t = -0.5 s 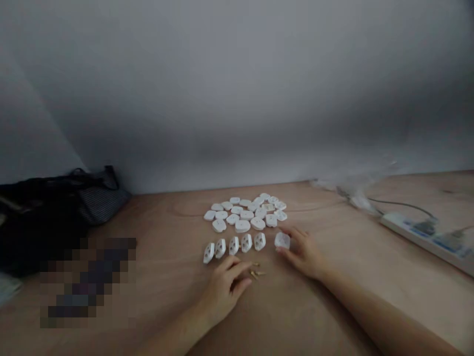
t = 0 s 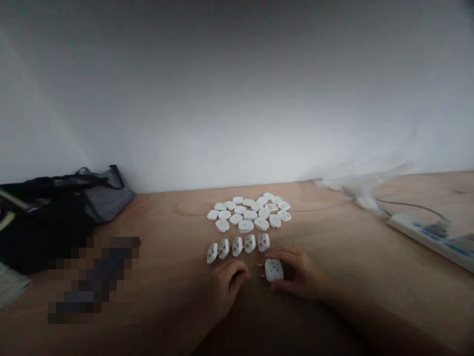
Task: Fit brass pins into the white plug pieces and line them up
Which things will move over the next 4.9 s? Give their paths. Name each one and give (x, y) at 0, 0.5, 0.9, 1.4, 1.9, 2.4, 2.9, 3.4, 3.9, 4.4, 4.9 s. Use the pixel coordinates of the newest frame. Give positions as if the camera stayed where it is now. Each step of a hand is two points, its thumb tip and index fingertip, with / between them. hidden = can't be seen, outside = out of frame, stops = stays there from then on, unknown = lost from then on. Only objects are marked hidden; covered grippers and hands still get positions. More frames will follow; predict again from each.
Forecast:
white plug piece: (274, 270) (267, 273) (267, 274) (271, 265) (275, 261) (267, 273) (261, 277) (260, 281) (260, 279) (251, 273) (254, 276)
left hand: (247, 272)/(248, 278) (258, 277)/(260, 278) (257, 279)/(266, 281) (254, 279)/(259, 271) (256, 275)/(266, 267) (248, 266)/(250, 269) (252, 269)/(256, 268) (258, 273)/(259, 273) (260, 310)/(254, 260) (253, 289)/(251, 261) (255, 294)/(254, 265)
right hand: (274, 290)/(266, 258) (266, 293)/(263, 259) (266, 296)/(264, 260) (272, 283)/(271, 253) (274, 278)/(271, 251) (269, 299)/(264, 260) (261, 298)/(257, 258) (260, 303)/(257, 257) (262, 303)/(261, 250) (262, 309)/(257, 259) (268, 271)/(266, 274)

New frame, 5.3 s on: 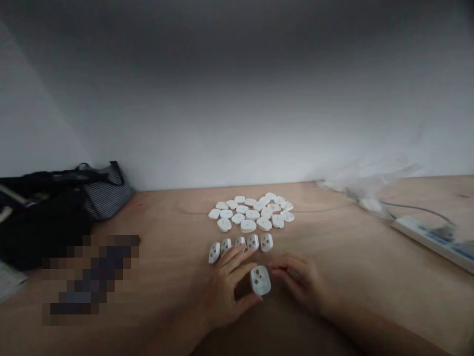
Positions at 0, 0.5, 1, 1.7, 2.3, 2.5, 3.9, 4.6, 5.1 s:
white plug piece: (214, 253) (214, 253) (214, 253) (214, 253) (214, 253) (214, 253) (218, 250) (259, 274) (249, 269)
white plug piece: (260, 280) (261, 281) (262, 281) (284, 241) stops
brass pin: (273, 270) (267, 280) hidden hidden hidden hidden hidden hidden hidden
left hand: (261, 298)/(260, 267) (261, 298)/(262, 268) (264, 297)/(263, 266) (261, 301)/(265, 271) (257, 321)/(268, 284) (257, 318)/(267, 283) (222, 261)/(224, 237) (264, 290)/(258, 264) (254, 279)/(248, 255)
right hand: (277, 273)/(269, 273) (272, 283)/(269, 287) (268, 296)/(263, 271) (284, 254)/(282, 233) (290, 259)/(284, 239) (283, 318)/(264, 272) (283, 319)/(263, 272) (285, 287)/(273, 265) (285, 287)/(273, 266)

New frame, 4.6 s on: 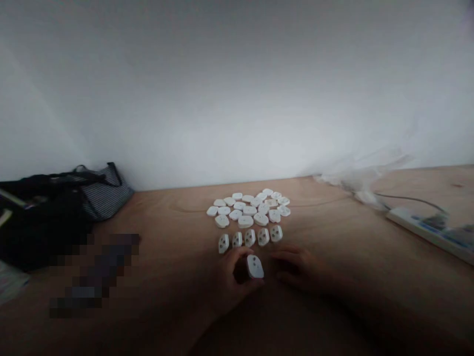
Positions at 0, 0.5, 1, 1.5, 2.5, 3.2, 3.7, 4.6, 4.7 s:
white plug piece: (255, 266) (244, 261) (210, 249) (211, 249) stops
white plug piece: (224, 243) (224, 243) (224, 243) (224, 242) (268, 266) (225, 243) stops
white plug piece: (237, 239) (237, 239) (237, 239) (237, 239) (237, 239) (237, 239) (237, 239) (271, 266) (273, 265)
left hand: (260, 281)/(253, 257) (250, 271)/(244, 248) (214, 258)/(217, 231) (226, 252)/(229, 229) (274, 283)/(271, 264) (228, 254)/(229, 234) (230, 258)/(231, 229) (272, 278)/(273, 260) (276, 280)/(281, 260)
right hand: (280, 278)/(268, 258) (280, 278)/(268, 258) (281, 278)/(269, 258) (280, 277)/(268, 258) (286, 268)/(276, 257) stops

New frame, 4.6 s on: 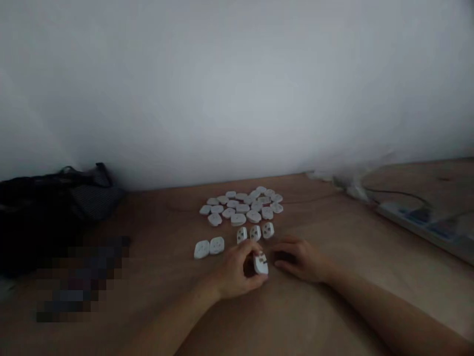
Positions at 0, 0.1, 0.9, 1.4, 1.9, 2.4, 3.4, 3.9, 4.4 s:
white plug piece: (261, 263) (263, 263) (258, 261) (265, 262) (266, 262) (266, 260) (229, 241) stops
white plug piece: (241, 235) (241, 235) (241, 235) (241, 235) (241, 235) (241, 235) (241, 235) (243, 234) (240, 260)
left hand: (262, 275)/(264, 257) (267, 277)/(271, 257) (262, 275)/(263, 249) (270, 281)/(269, 249) (259, 259)/(260, 261) (261, 279)/(259, 247) (234, 252)/(234, 233) (248, 244)/(251, 223) (241, 270)/(239, 252)
right hand: (279, 265)/(268, 255) (279, 265)/(268, 255) (279, 264)/(269, 257) (266, 271)/(259, 253) (271, 266)/(260, 250) (273, 265)/(262, 237) (276, 258)/(272, 228) stops

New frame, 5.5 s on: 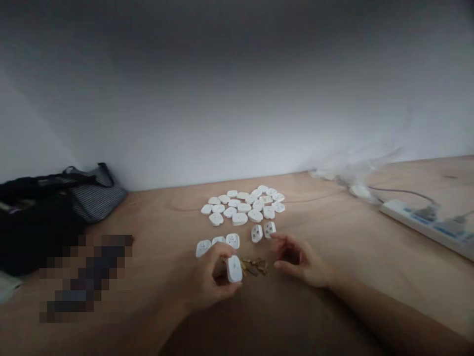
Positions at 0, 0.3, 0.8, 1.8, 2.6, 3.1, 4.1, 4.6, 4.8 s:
white plug piece: (234, 269) (237, 253) (247, 237) (244, 240) stops
white plug piece: (257, 233) (257, 233) (257, 233) (262, 225) (265, 261) (266, 258) (268, 233) (259, 236) (259, 236)
left hand: (234, 280)/(234, 261) (238, 262)/(240, 242) (248, 248)/(255, 221) (226, 266)/(232, 248) (228, 287)/(227, 269) (232, 282)/(233, 268) (230, 280)/(234, 273) stops
right hand: (277, 266)/(272, 238) (277, 267)/(270, 239) (278, 256)/(272, 240) (264, 234)/(260, 214) (272, 275)/(257, 246) (270, 275)/(271, 256) (268, 245)/(271, 229) (266, 247)/(268, 216) (271, 242)/(269, 221)

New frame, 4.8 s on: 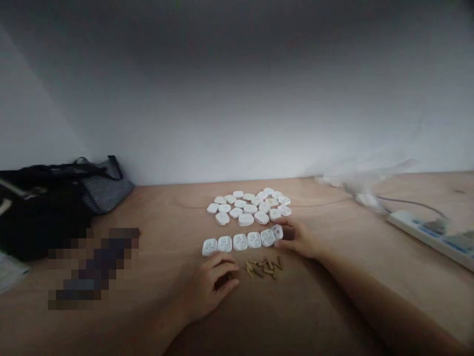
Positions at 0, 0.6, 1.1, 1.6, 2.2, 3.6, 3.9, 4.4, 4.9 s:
white plug piece: (210, 247) (210, 247) (210, 247) (210, 247) (210, 247) (210, 247) (210, 247) (211, 241) (256, 263)
white plug piece: (278, 232) (281, 235) (279, 244) (264, 256) (283, 236) stops
left hand: (237, 278)/(242, 273) (236, 280)/(242, 273) (237, 279)/(246, 268) (236, 277)/(242, 260) (241, 290)/(251, 276) (239, 310)/(246, 265) (230, 277)/(237, 252) (215, 246)/(214, 229) (257, 277)/(253, 237)
right hand: (277, 244)/(276, 222) (278, 242)/(277, 230) (279, 255)/(276, 229) (264, 270)/(260, 243) (287, 244)/(284, 230) unknown

